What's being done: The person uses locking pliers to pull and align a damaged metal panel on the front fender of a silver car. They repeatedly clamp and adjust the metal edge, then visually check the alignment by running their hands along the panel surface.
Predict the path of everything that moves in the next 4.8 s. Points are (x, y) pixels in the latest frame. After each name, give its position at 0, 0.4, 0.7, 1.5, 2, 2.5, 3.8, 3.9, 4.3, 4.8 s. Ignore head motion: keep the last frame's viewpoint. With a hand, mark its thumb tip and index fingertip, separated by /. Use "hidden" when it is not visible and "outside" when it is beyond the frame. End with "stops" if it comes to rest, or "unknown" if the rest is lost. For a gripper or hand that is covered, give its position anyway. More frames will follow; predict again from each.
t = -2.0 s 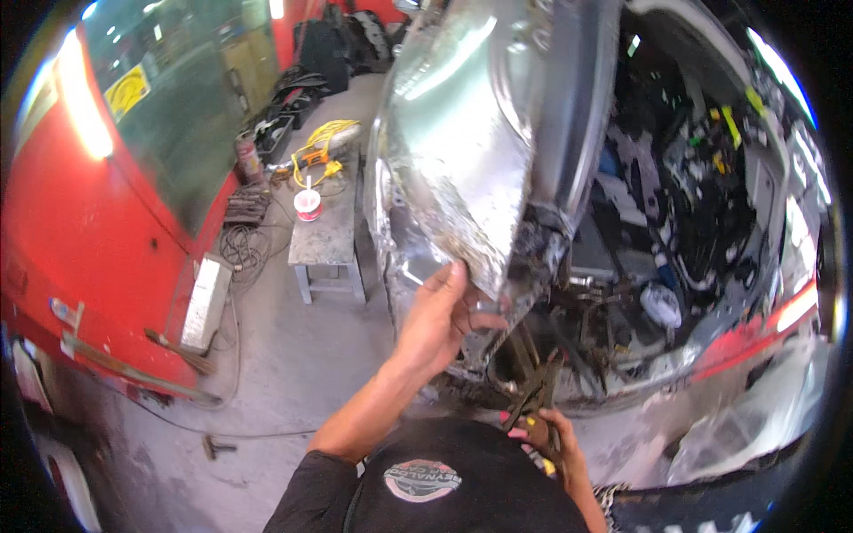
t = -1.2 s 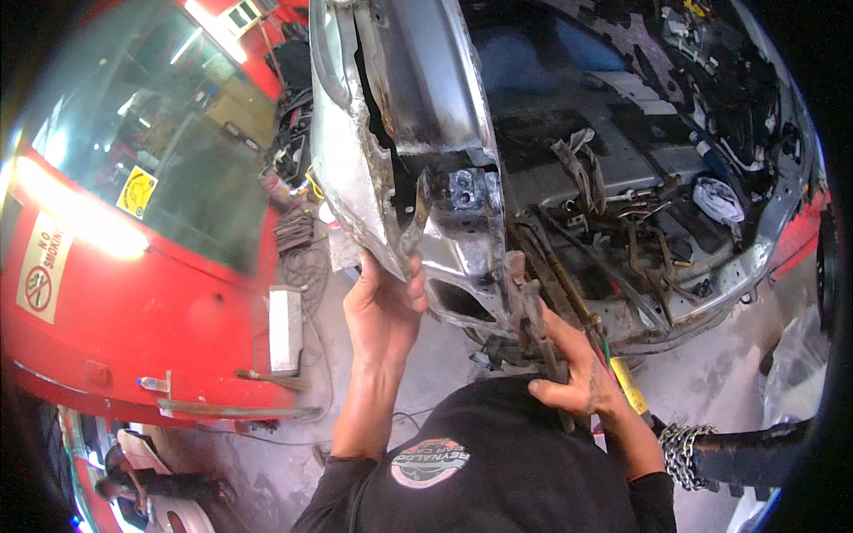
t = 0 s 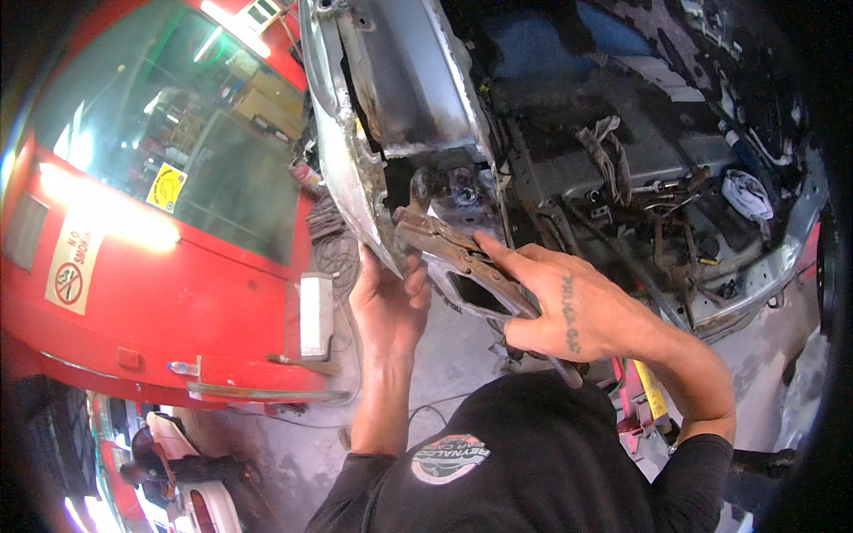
rusty locking pliers: (473, 266) (473, 248) (482, 224) (480, 209) (481, 210) (470, 201) (474, 215) (473, 213) (512, 269) (483, 308)
damaged silver car body panel: (346, 153) (343, 155) (339, 152) (341, 163) (341, 162) (342, 164) (342, 170) (341, 172) (348, 166) (346, 176)
left hand: (356, 248)/(391, 224) (357, 243)/(392, 227) (355, 244)/(390, 228) (358, 246)/(396, 229) (359, 247)/(391, 228) (359, 246)/(392, 229) (359, 245)/(395, 228) (356, 246)/(393, 229) (352, 247)/(384, 229) (345, 257)/(379, 239)
right hand: (519, 325)/(501, 236) (530, 300)/(507, 212) (546, 263)/(496, 182) (555, 232)/(473, 171) (543, 244)/(486, 179) (537, 212)/(454, 164) (549, 218)/(487, 160) (547, 223)/(494, 163) (570, 318)/(546, 247) (511, 350)/(468, 290)

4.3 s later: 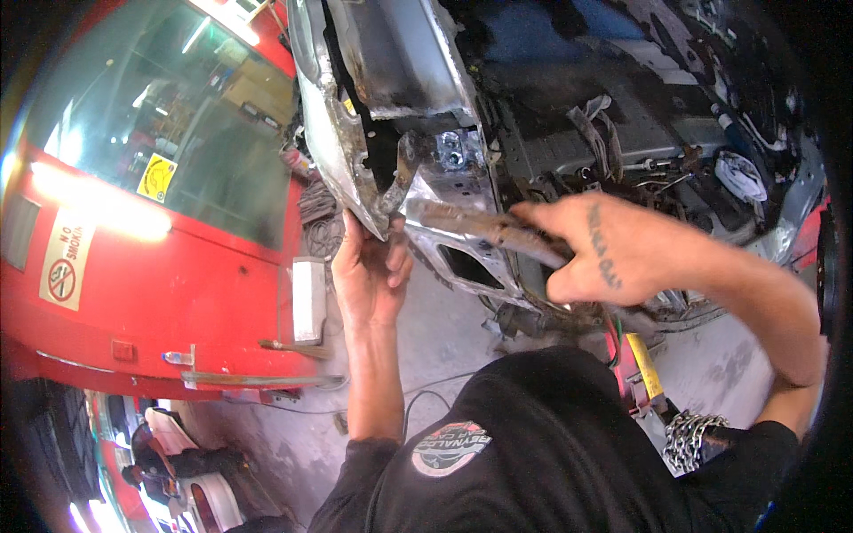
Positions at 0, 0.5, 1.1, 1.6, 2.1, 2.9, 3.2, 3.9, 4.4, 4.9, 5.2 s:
rusty locking pliers: (500, 232) (473, 274) (480, 263) (477, 264) (468, 278) (457, 283) (490, 283) (507, 262) (491, 239) (471, 213) (463, 177)
left hand: (339, 217)/(371, 199) (332, 229)/(366, 211) (464, 283)/(453, 233) (473, 271)/(463, 233) (474, 285)/(455, 239) (470, 308)/(469, 238) (497, 298)/(476, 242) (390, 248)/(422, 231) (345, 225)/(396, 233) stops
right hand: (561, 279)/(534, 211) (503, 315)/(456, 257) (521, 301)/(491, 278) (503, 308)/(476, 255) (487, 319)/(471, 272) (481, 332)/(473, 260) (505, 326)/(486, 261) (559, 343)/(524, 240) (541, 317)/(522, 226) (562, 276)/(527, 172) (576, 218)/(515, 121)

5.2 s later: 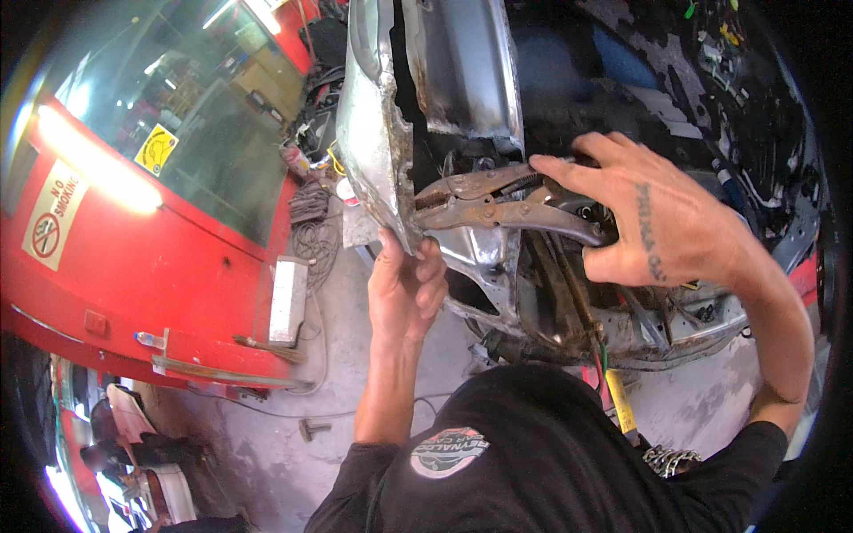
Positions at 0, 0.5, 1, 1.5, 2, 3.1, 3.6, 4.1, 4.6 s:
rusty locking pliers: (507, 203) (495, 179) (496, 177) (501, 184) (519, 171) (485, 181) (483, 188) (505, 174) (511, 192)
right hand: (606, 257)/(562, 158) (598, 186)/(528, 113) (603, 184)/(526, 116) (606, 200)/(546, 121) (629, 194)/(571, 105) (586, 178)/(514, 107) (601, 189)/(526, 109) (599, 200)/(571, 137) (571, 249)/(546, 197)

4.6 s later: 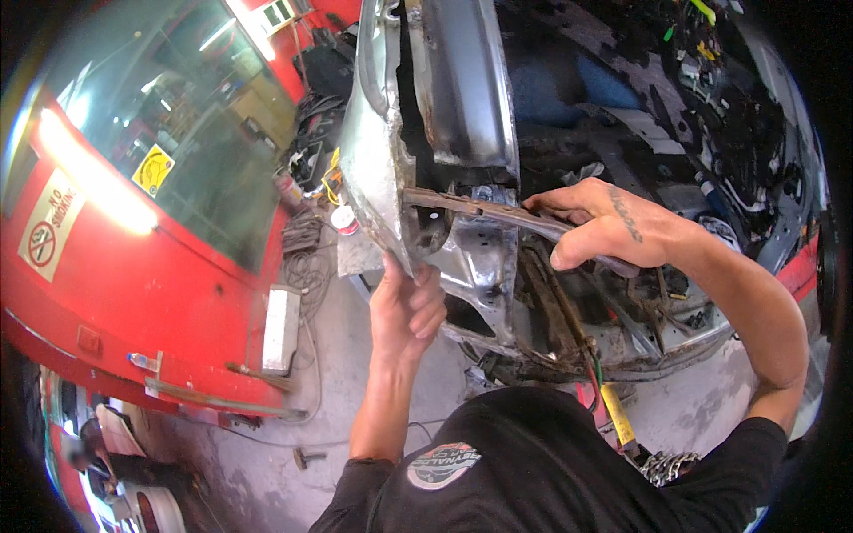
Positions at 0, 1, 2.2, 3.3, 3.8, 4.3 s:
rusty locking pliers: (507, 216) (500, 215) (495, 227) (476, 210) (472, 209) (484, 206)
right hand: (562, 263)/(537, 219) (565, 260)/(529, 215) (540, 268)/(506, 235) (506, 257)/(473, 220) (500, 261)/(479, 222) (504, 262)/(497, 217)

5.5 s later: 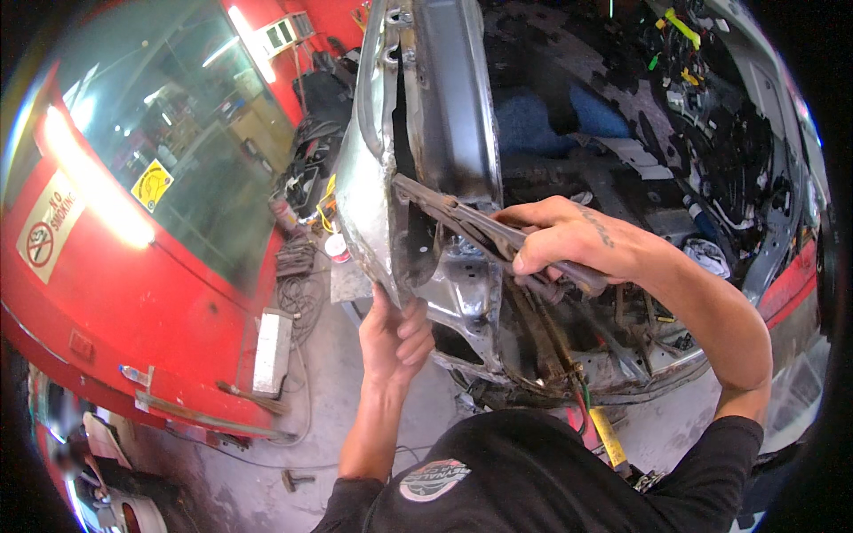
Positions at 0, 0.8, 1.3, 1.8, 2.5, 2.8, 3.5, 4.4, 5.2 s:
rusty locking pliers: (490, 233) (491, 229) (481, 230) (478, 229) (467, 227) (466, 229) (465, 235) (462, 229) (466, 228)
left hand: (368, 284)/(405, 310) (364, 285)/(400, 312) (361, 286)/(394, 313) (357, 287)/(389, 316) (354, 289)/(386, 318) (352, 289)/(390, 317) (354, 288)/(391, 317) (357, 288)/(390, 316) (363, 284)/(399, 311)
right hand: (524, 269)/(491, 233) (529, 264)/(491, 237) (520, 267)/(481, 226) (510, 259)/(469, 228) (506, 263)/(464, 229) (505, 268)/(460, 227) (499, 277)/(459, 230) (498, 275)/(455, 228) (501, 270)/(462, 229)

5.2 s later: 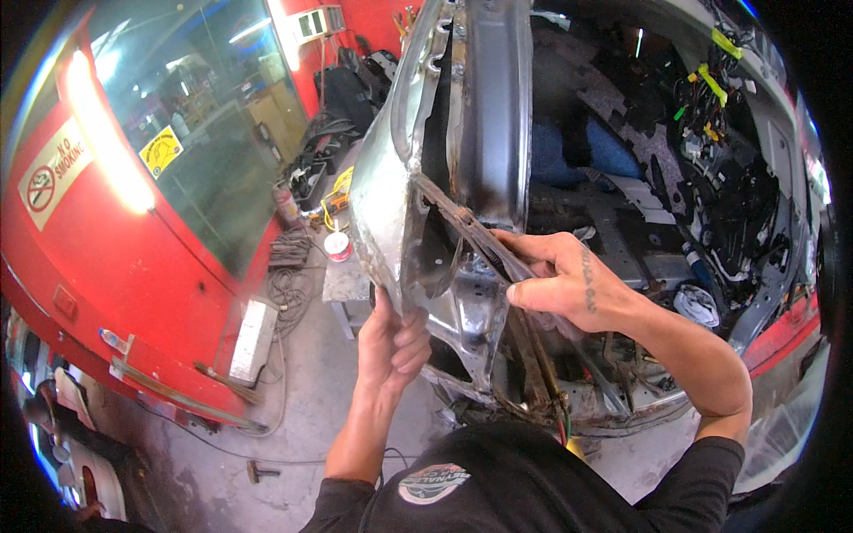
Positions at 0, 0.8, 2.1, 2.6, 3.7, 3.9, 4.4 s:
rusty locking pliers: (490, 248) (520, 299) (479, 337) (475, 340) (482, 264) stops
damaged silver car body panel: (381, 189) (395, 188) (394, 202) (387, 198) stops
left hand: (372, 288)/(405, 319) (379, 288)/(414, 323) (376, 280)/(417, 292) (362, 278)/(405, 290) (359, 280)/(405, 288) (359, 281)/(403, 280) (360, 281)/(403, 278)
right hand: (521, 293)/(484, 248) (551, 362)/(516, 291) (500, 395)/(494, 326) (513, 396)/(502, 331) (556, 278)/(518, 231) (558, 275)/(514, 223) (555, 271)/(507, 221)

